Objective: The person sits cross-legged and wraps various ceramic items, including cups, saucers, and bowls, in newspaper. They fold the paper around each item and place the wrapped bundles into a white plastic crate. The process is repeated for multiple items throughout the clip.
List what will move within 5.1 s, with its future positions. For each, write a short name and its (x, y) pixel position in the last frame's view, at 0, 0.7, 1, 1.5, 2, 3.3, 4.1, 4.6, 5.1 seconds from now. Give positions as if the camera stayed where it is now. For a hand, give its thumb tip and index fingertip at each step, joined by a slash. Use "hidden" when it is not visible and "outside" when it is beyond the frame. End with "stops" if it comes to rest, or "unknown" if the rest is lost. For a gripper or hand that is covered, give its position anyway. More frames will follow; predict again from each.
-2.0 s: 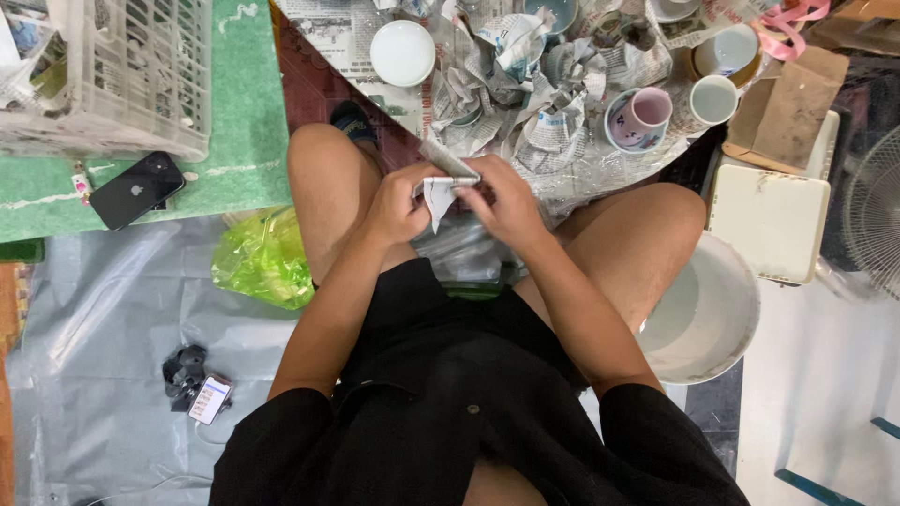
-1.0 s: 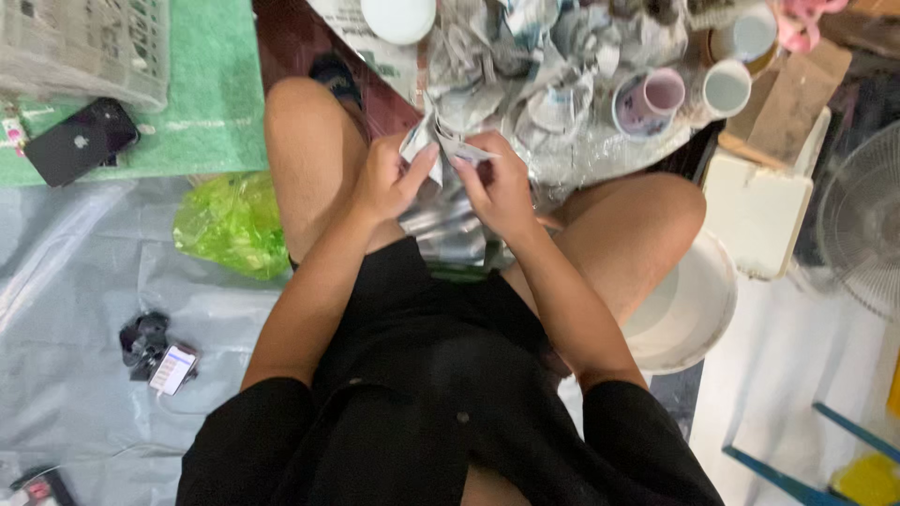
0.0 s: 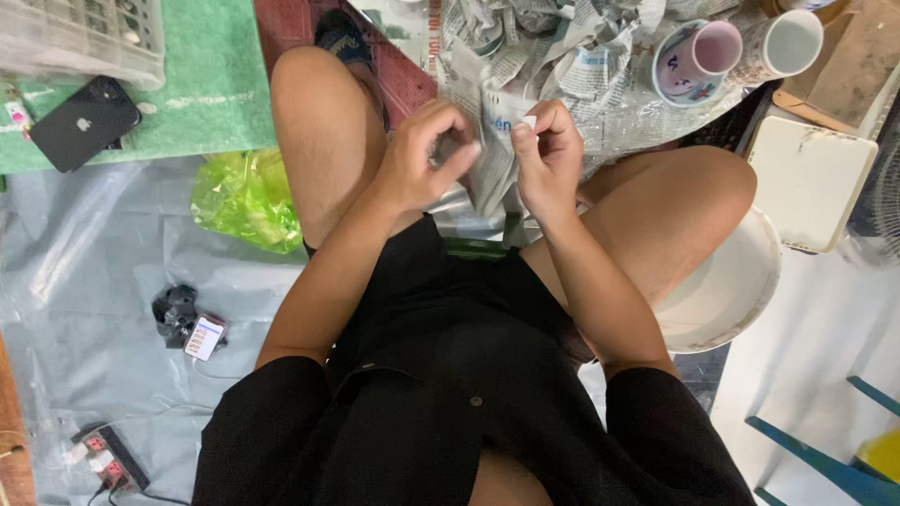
newspaper sheet with blue headlines: (495, 141) (475, 120) (518, 102) (440, 178) (299, 132) (312, 182) (303, 184) (335, 183) (348, 184)
small white saucer: outside outside outside outside outside outside (291, 185) (317, 184) (338, 164)
left hand: (479, 148)/(462, 139) (374, 103)/(381, 96) (399, 98)/(385, 83) (390, 158)/(411, 160) (256, 208)/(267, 201) (262, 191)/(264, 185) (268, 204)/(260, 193) (262, 235)/(270, 218) (304, 237)/(276, 184)
right hand: (518, 124)/(531, 139) (632, 100)/(572, 83) (625, 123)/(617, 92) (528, 160)/(529, 147) (442, 147)/(464, 146) outside (322, 175)/(344, 182) (336, 185)/(351, 180) (337, 182)/(364, 158)

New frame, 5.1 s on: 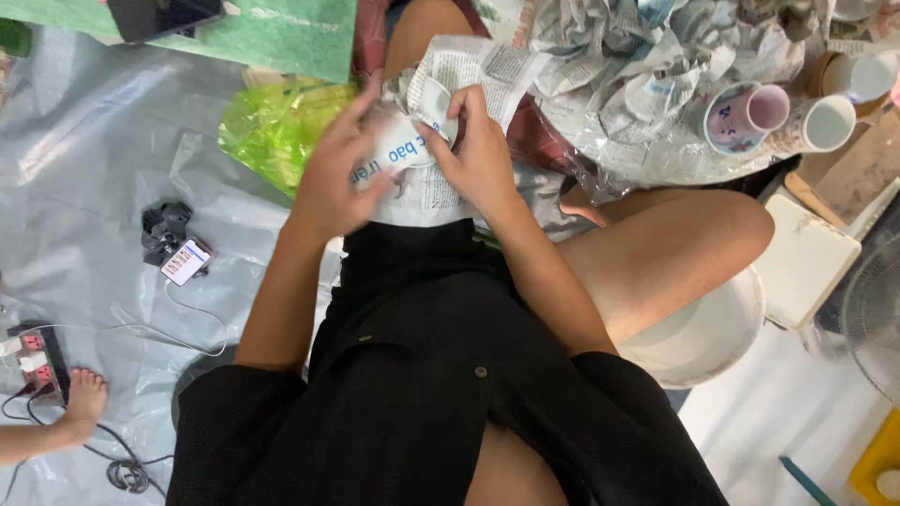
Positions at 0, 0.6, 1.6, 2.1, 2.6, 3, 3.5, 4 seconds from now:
newspaper sheet with blue headlines: (439, 129) (438, 115) (457, 126) (449, 123) (413, 133) (420, 129) (421, 137) (428, 141)
left hand: (390, 165)/(379, 108) (418, 160)/(421, 134) (436, 176)/(451, 138) (424, 167)/(440, 135) (379, 148)/(380, 121) (412, 154)/(413, 135) (440, 153)/(426, 63) (414, 110)/(417, 78)
right hand: (422, 128)/(455, 112) (429, 128)/(459, 86) (553, 239)/(552, 228) (498, 100)/(496, 97) (430, 183)/(423, 133) (440, 168)/(435, 134) (439, 152)/(447, 141) (451, 161)/(467, 130)

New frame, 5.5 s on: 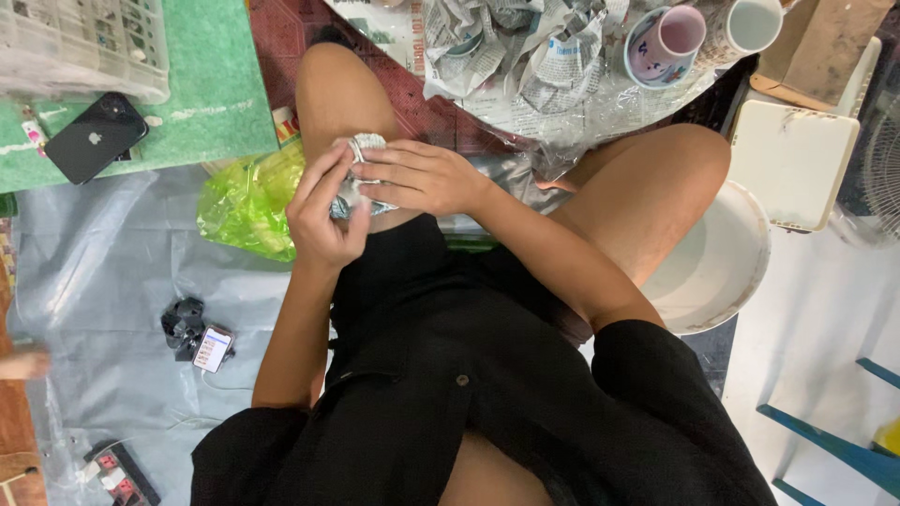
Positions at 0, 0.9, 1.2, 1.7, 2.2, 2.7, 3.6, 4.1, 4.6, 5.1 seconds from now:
newspaper sheet with blue headlines: (360, 171) (523, 159) (537, 127) outside outside outside stops
left hand: (364, 197)/(349, 154) (518, 182)/(507, 139) (520, 146)/(514, 94) (504, 132)/(509, 83) (509, 138)/(519, 92) (500, 137)/(512, 96) (163, 92)/(143, 65) outside outside outside
right hand: (391, 196)/(365, 183) (539, 178)/(538, 156) (556, 142)/(550, 114) (613, 33)/(590, 1) (590, 45)/outside (559, 44)/outside (330, 234)/(305, 160) (288, 241)/(260, 192) (315, 233)/(298, 203) (320, 228)/(306, 201)

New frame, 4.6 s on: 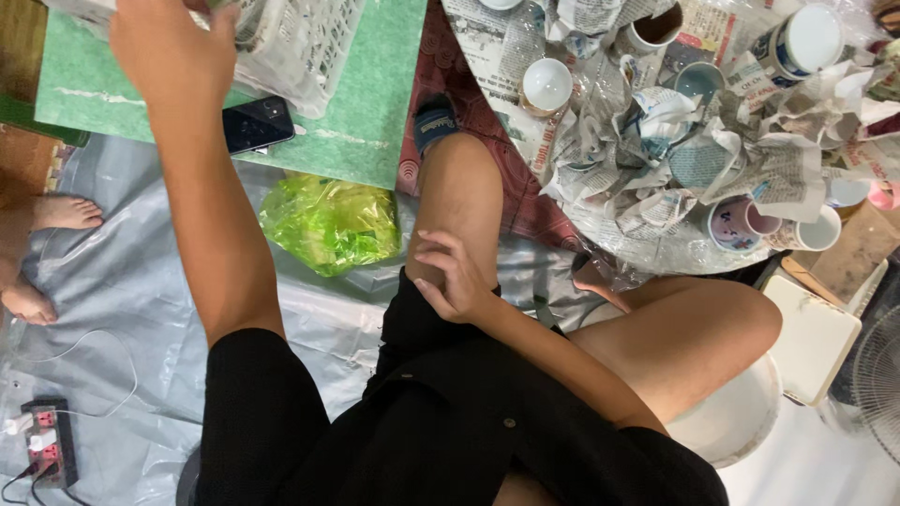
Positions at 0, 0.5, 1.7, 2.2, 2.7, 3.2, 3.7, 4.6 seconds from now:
newspaper sheet with orange and yellow print: hidden (236, 28) (589, 266) (581, 232) (591, 210) (513, 227) (477, 230) (448, 203)
left hand: (223, 1)/(197, 8) outside (579, 307)/(600, 240) (536, 215)/(558, 219) (493, 193)/(504, 182) (434, 295)/(457, 288) (381, 223)/(389, 232) (389, 212)/(391, 205)
right hand: (419, 280)/(425, 254) (426, 277)/(429, 254) (586, 250)/(592, 264) (647, 223)/(625, 238) (756, 245)/(726, 200) (535, 307)/(553, 256) (508, 315)/(505, 299) (465, 262)/(467, 213)

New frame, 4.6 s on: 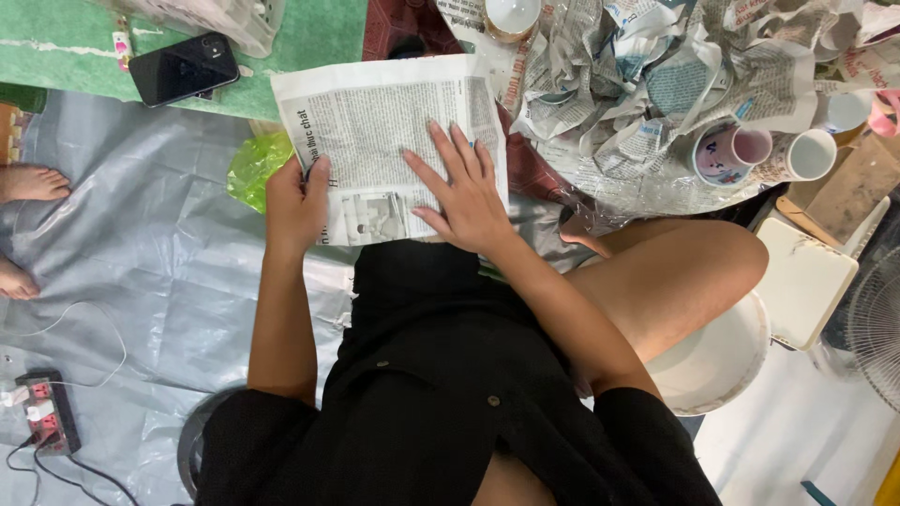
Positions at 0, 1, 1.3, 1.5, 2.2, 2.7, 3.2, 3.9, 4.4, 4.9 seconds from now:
tan cup with white interior: (510, 15) (518, 3) outside outside (628, 80) (480, 112) (429, 152) (424, 147) (421, 156) hidden
newspaper sheet with orange and yellow print: (390, 148) (407, 147) (415, 147) (413, 152) (408, 157) (392, 153) (395, 162) (437, 145) (450, 149) (410, 186)
left hand: (325, 160)/(329, 153) (462, 201)/(457, 137) (464, 203)/(459, 141) (460, 203)/(455, 140) (457, 203)/(454, 141) (450, 222)/(453, 199) (319, 145)/(309, 133) (427, 195)/(417, 155) (407, 176)/(397, 144) (392, 175)/(389, 160)
right hand: (414, 212)/(409, 156) (502, 40)/(509, 18) (521, 6)/(522, 10) outside (611, 89)/(609, 96) (471, 160)/(483, 135) (440, 193)/(435, 181) (436, 196)/(431, 177) (488, 116)/(478, 107) (415, 226)/(415, 176)

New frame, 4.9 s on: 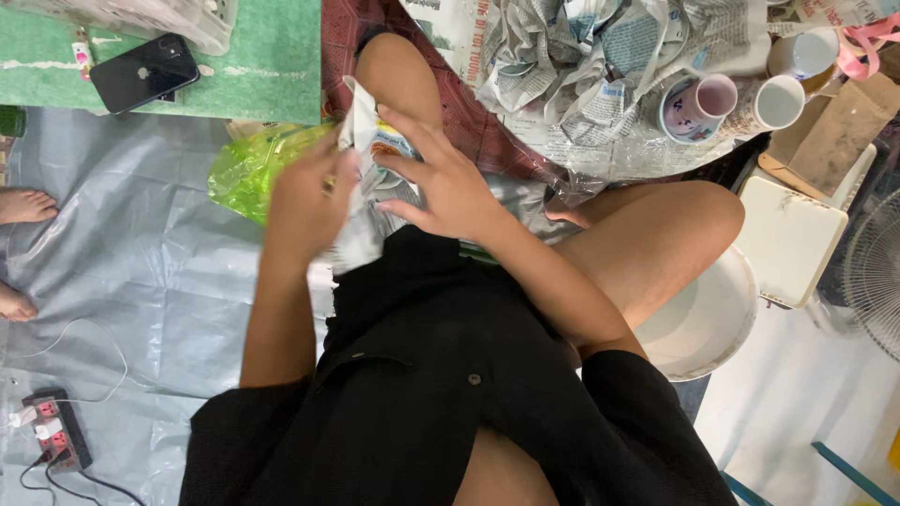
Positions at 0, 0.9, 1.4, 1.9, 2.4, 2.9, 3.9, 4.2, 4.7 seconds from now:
newspaper sheet with orange and yellow print: (374, 169) (382, 171) (362, 181) (372, 180) (380, 145) (392, 131) outside outside outside
left hand: (354, 158)/(352, 145) (377, 125)/(375, 96) (369, 149)/(359, 99) (365, 148)/(374, 107) (381, 161)/(377, 97) (373, 143)/(395, 78) (532, 50)/outside (532, 51)/(544, 16) (531, 60)/(544, 34)
right hand: (383, 209)/(378, 158) (416, 176)/(424, 152) (390, 219)/(385, 156) (400, 239)/(373, 225) (392, 156)/(402, 135) (437, 183)/(403, 164) unknown

